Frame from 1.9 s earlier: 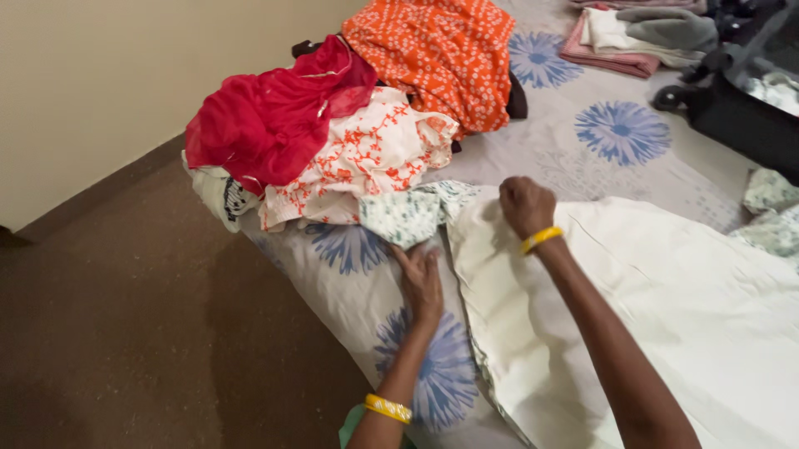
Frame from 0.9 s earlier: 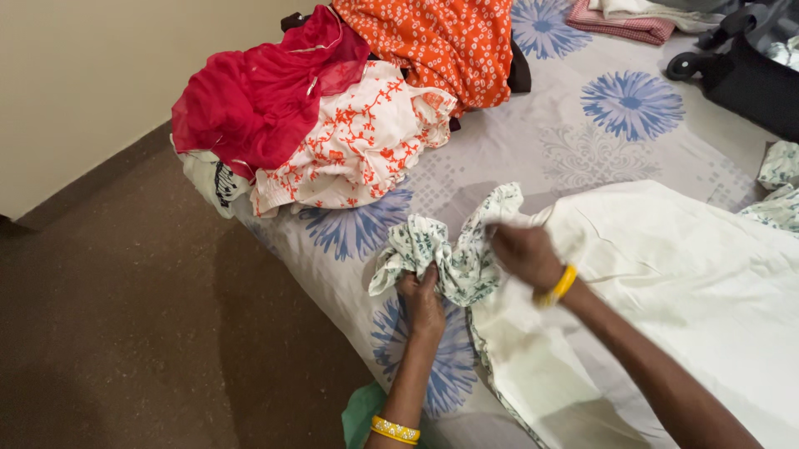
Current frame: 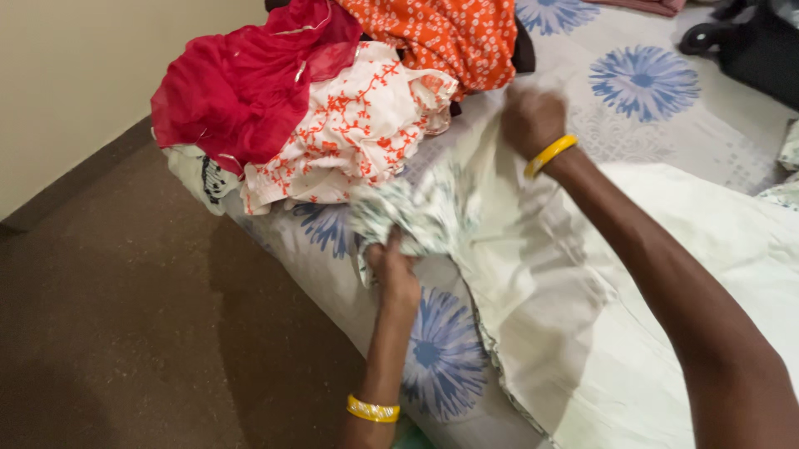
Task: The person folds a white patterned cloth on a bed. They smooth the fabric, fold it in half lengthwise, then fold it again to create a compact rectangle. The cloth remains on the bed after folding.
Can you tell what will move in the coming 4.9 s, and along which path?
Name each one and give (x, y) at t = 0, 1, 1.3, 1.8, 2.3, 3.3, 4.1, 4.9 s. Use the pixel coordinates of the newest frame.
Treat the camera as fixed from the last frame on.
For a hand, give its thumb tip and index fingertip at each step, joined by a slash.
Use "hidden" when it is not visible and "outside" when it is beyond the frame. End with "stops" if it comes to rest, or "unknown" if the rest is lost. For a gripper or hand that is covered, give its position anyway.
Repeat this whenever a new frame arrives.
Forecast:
white tunic with green-patterned sleeves: (693, 343) (696, 331) (698, 345) (742, 404) (770, 414) (645, 270) (612, 230) (597, 235)
left hand: (396, 226)/(392, 222) (465, 235)/(462, 206) (469, 242)/(464, 213) (475, 257)/(469, 237) (486, 313)/(478, 303) (457, 152)/(426, 112) (423, 110)/(412, 104) (397, 119)/(390, 116)
right hand: (512, 109)/(514, 105) (510, 220)/(514, 222) (527, 171)/(533, 171) (572, 271)/(574, 259) (578, 250)/(578, 239) (515, 100)/(515, 92) (500, 56)/(508, 40) (511, 65)/(517, 65)

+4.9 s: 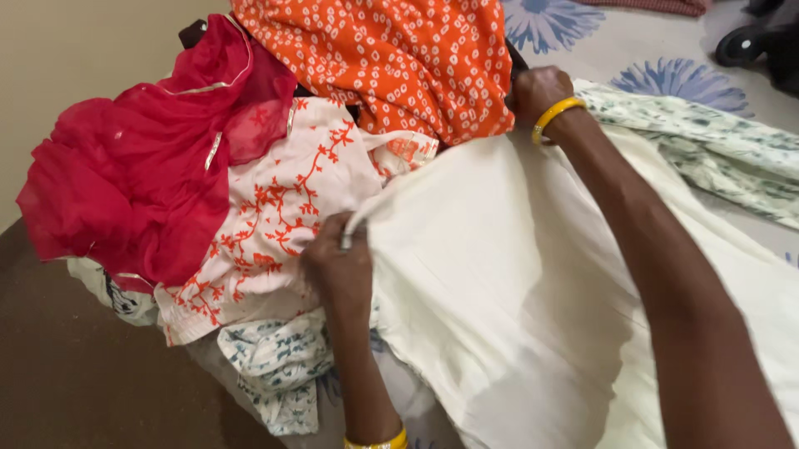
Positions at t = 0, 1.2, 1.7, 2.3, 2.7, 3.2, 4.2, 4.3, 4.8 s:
white tunic with green-patterned sleeves: (674, 380) outside outside outside outside outside outside outside outside
left hand: (367, 223)/(358, 214) (377, 219)/(369, 209) (368, 304)/(316, 264) (312, 291)/(305, 287) (476, 400)/(456, 342) (475, 399)/(443, 348) outside outside outside
right hand: (520, 97)/(528, 95) outside outside outside outside outside outside outside outside

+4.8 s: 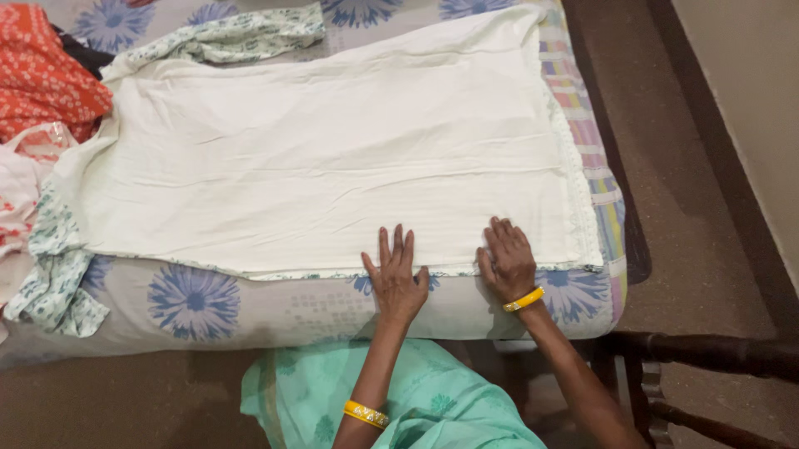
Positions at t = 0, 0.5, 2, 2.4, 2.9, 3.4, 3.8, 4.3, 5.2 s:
white tunic with green-patterned sleeves: (331, 162) (325, 162) (322, 168) (325, 162) (305, 172) (322, 156) (317, 166) (307, 171) (320, 164)
left hand: (425, 270)/(409, 230) (424, 262)/(422, 233) (500, 263)/(500, 238) (504, 257)/(503, 240) (494, 253)/(494, 240) (388, 253)/(393, 236) (432, 273)/(437, 245) (531, 246)/(545, 217) (549, 260)/(559, 214)
right hand: (482, 248)/(487, 227) (486, 247)/(490, 226) (577, 234)/(585, 227) (569, 237)/(575, 229) (579, 232)/(583, 219) (575, 236)/(580, 224) (564, 220)/(577, 212) (559, 136)/(558, 131) (571, 128)/(566, 145)

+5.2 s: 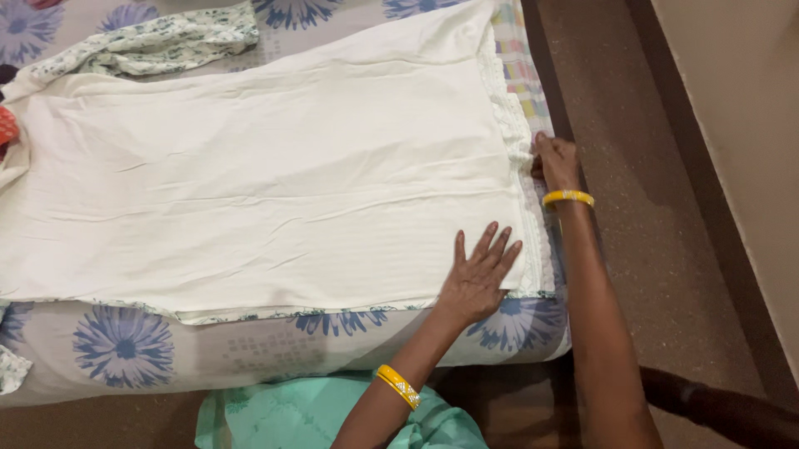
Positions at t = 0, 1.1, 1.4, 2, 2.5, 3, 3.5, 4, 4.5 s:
white tunic with green-patterned sleeves: (256, 187) (253, 196) (249, 196) (266, 200) (270, 171) (277, 156) (272, 167) (285, 170) (292, 164)
left hand: (508, 289)/(518, 239) (536, 319)/(530, 265) (477, 243)/(467, 202) (451, 238)/(447, 210) (472, 66)/(469, 68) (513, 56)/(519, 51) (512, 44)/(515, 37) (483, 25)/outside (496, 15)/outside
right hand: (535, 137)/(531, 154) (556, 284)/(569, 287) (498, 220)/(503, 204) (474, 115)/(479, 124) (452, 122)/(456, 123) (461, 124)/(462, 123) (524, 109)/(530, 105) (524, 99)/(529, 95) (525, 101)/(531, 97)

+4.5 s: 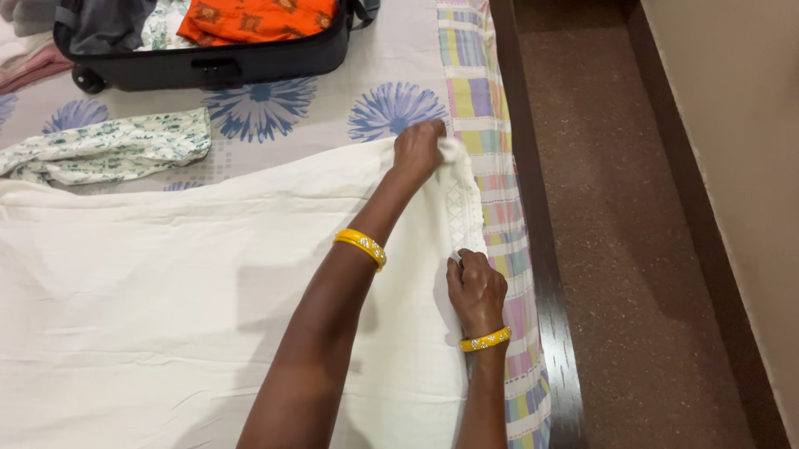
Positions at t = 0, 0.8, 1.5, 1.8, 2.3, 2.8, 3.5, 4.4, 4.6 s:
white tunic with green-patterned sleeves: (169, 334) (160, 330) (166, 338) (162, 338) (204, 328) (185, 321) (175, 312) (177, 345) (165, 344)
left hand: (438, 148)/(441, 130) (448, 146)/(442, 101) (433, 280)/(436, 243) (345, 218)/(339, 190) (345, 260)/(323, 218) (299, 236)/(307, 216) (248, 191)/(249, 173) (227, 244)/(223, 246) (238, 248)/(234, 250)
right hand: (454, 260)/(463, 253) (475, 264)/(488, 244) (422, 253)/(432, 236) (419, 256)/(424, 245) (416, 240)/(428, 239) (323, 203)/(325, 196) (299, 204)/(307, 192) (313, 214)/(317, 212) (269, 235)/(255, 214)

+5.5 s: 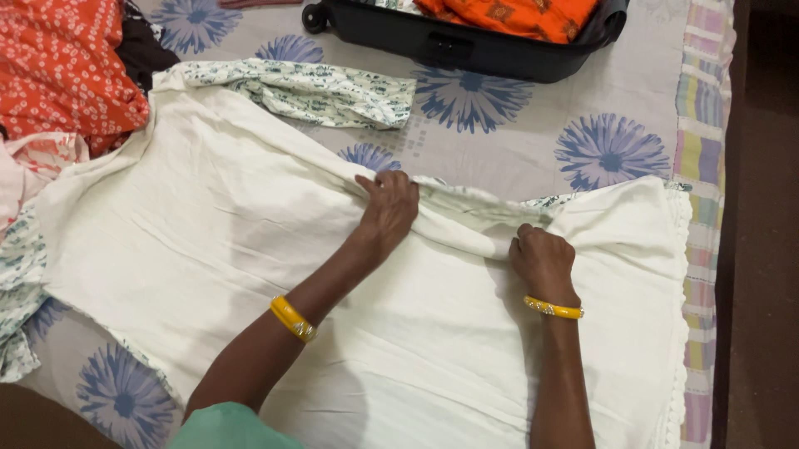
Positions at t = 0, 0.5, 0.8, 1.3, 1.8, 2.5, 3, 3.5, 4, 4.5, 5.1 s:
white tunic with green-patterned sleeves: (362, 312) (363, 308) (362, 302) (366, 302) (366, 303) (368, 302) (361, 292) (337, 292) (317, 279) (323, 276) (319, 273)
left hand: (396, 195)/(392, 185) (403, 149)/(421, 129) (400, 156)/(414, 157) (369, 193)/(374, 190) (366, 225)/(376, 209) (352, 180)/(353, 174) (340, 124)/(338, 127) (385, 164)/(361, 130) (405, 176)/(379, 141) (360, 153)/(340, 134) (403, 178)/(389, 141)
right hand: (518, 238)/(524, 246) (521, 232)/(522, 223) (524, 225)/(524, 214) (462, 242)/(462, 232) (448, 256)/(447, 246) (451, 255)/(450, 244) (458, 253)/(458, 245) (454, 244)/(456, 237) (459, 236)/(460, 229) (409, 152)/(412, 151) (444, 148)/(445, 137)

